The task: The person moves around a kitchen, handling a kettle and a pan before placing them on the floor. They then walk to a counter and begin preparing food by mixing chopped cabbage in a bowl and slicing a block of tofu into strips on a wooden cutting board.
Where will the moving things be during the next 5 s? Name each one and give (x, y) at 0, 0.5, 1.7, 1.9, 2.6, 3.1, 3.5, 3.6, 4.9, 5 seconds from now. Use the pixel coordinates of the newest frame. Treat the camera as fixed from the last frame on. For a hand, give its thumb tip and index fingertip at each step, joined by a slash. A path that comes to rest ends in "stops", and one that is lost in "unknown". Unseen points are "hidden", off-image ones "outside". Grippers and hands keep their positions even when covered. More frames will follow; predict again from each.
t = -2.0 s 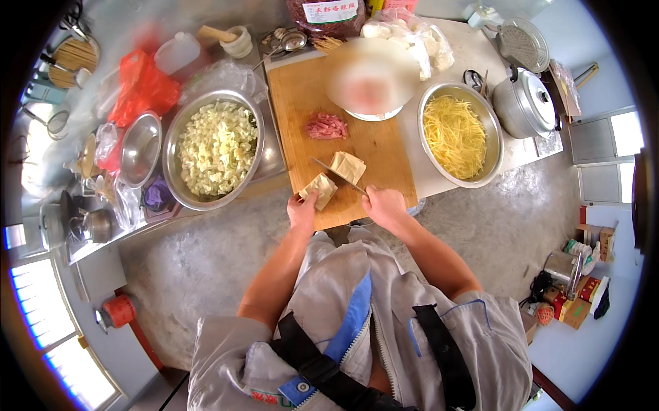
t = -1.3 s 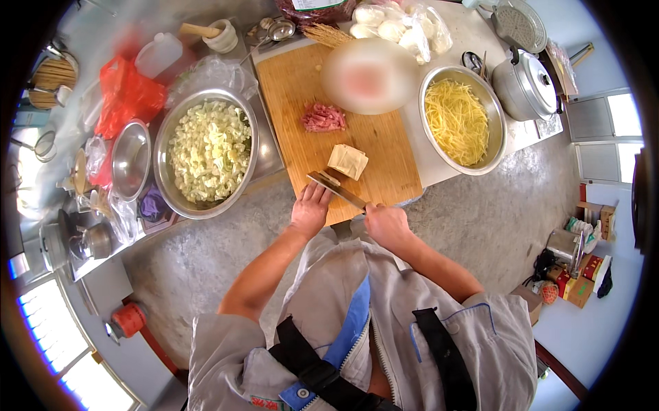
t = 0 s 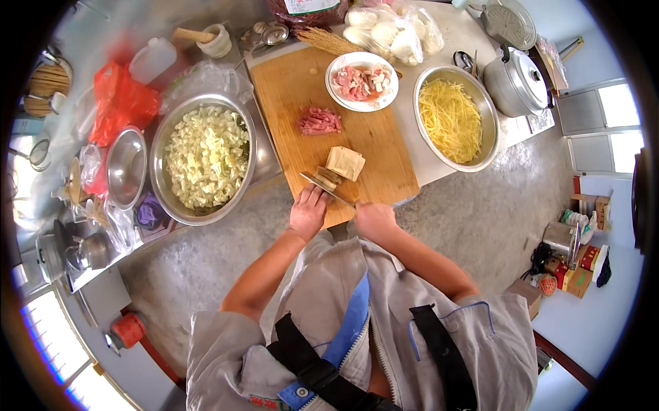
left hand: (325, 204)/(327, 194) (324, 202)/(325, 193) (320, 206)/(322, 198) (321, 204)/(322, 197) (317, 200)/(311, 194) (314, 196)/(304, 192) (313, 196)/(305, 194) stops
right hand: (359, 214)/(365, 214) (358, 217)/(364, 216) (358, 223)/(365, 222) (351, 213)/(357, 212) (349, 213)/(354, 212) (356, 224)/(362, 223) (347, 214)/(352, 213) stops

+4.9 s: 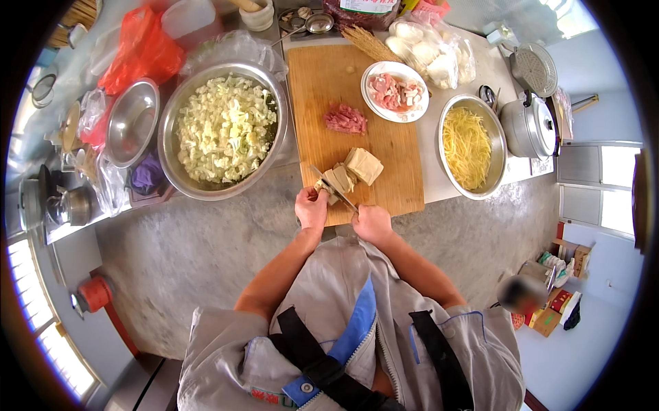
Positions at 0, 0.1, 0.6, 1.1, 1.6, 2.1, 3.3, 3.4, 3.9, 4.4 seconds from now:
steel cleaver: (333, 188) (336, 189) (332, 198) (339, 158) (404, 160) (392, 152) (394, 195) (391, 197) (373, 196) (374, 198)
beige folded tofu block: (335, 183) (334, 182) (335, 181) (346, 149) stops
beige folded tofu block: (364, 165) (364, 165) (364, 165) (364, 165) (364, 165) (376, 153) (368, 198) (376, 199) (372, 193) (371, 193)
left hand: (322, 191)/(318, 192) (322, 190)/(318, 191) (324, 192)/(319, 194) (332, 161)/(327, 159) (333, 177)/(329, 174) (367, 153)/(365, 157) (356, 209)/(345, 202) (364, 213)/(364, 203) (365, 212)/(370, 198) (365, 212)/(370, 198)
right hand: (356, 216)/(360, 216) (360, 220)/(363, 219) (355, 224)/(359, 222) (359, 190)/(364, 191) (415, 193)/(418, 193) (416, 178)/(417, 177) (414, 213)/(418, 214) (413, 215)/(417, 216) (408, 214)/(410, 213) (409, 217)/(412, 217)

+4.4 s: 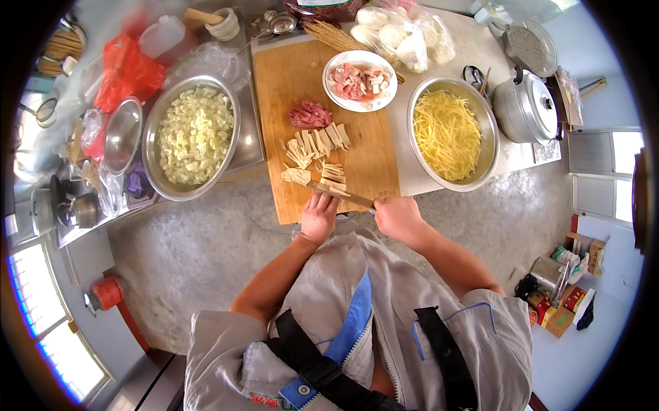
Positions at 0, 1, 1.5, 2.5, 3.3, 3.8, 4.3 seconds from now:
steel cleaver: (340, 193) (328, 190) (340, 198) (335, 189) (327, 187) (334, 191) (334, 187)
right hand: (378, 213)/(382, 213) (368, 214)/(370, 212) (374, 214)/(377, 213) (371, 205)/(373, 205) (363, 203)/(367, 203) (370, 207)/(375, 207) (357, 199)/(362, 198)

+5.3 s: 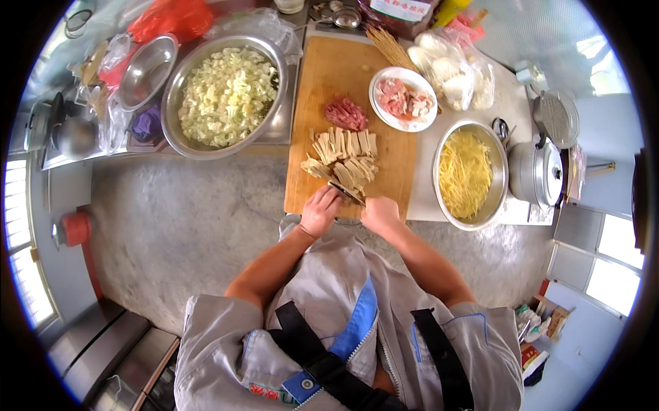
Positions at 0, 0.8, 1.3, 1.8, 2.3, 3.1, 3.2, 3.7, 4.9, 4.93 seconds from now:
left hand: (336, 206)/(342, 199) (334, 195)/(324, 192) (334, 193)/(325, 190) (328, 192)/(324, 190) (328, 191)/(325, 193) (329, 198)/(327, 201) (330, 197)/(330, 200) (322, 189)/(323, 194) stops
right hand: (366, 209)/(370, 211) (378, 224)/(380, 223) (368, 217)/(369, 216) (375, 216)/(379, 217) (375, 216)/(376, 215) (375, 219)/(378, 219) (373, 221)/(376, 221) (375, 214)/(379, 215) (369, 219)/(372, 220) (368, 219)/(371, 220)

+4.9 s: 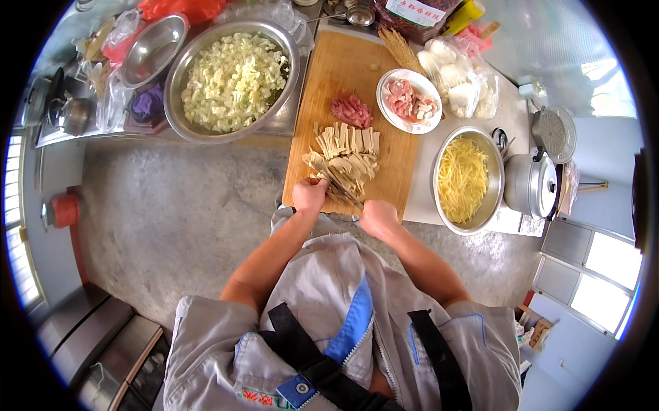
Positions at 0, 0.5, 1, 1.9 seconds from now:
steel cleaver: (343, 193) (370, 175) (370, 175) (400, 172)
beige folded tofu block: (344, 180) (356, 165) (370, 157) hidden
left hand: (325, 182)/(323, 188) (332, 169)/(331, 165) (383, 200)/(377, 177) (338, 159)/(332, 133)
right hand: (366, 217)/(368, 218) (392, 207)/(397, 208) (395, 193)/(398, 189) (392, 203)/(402, 202)

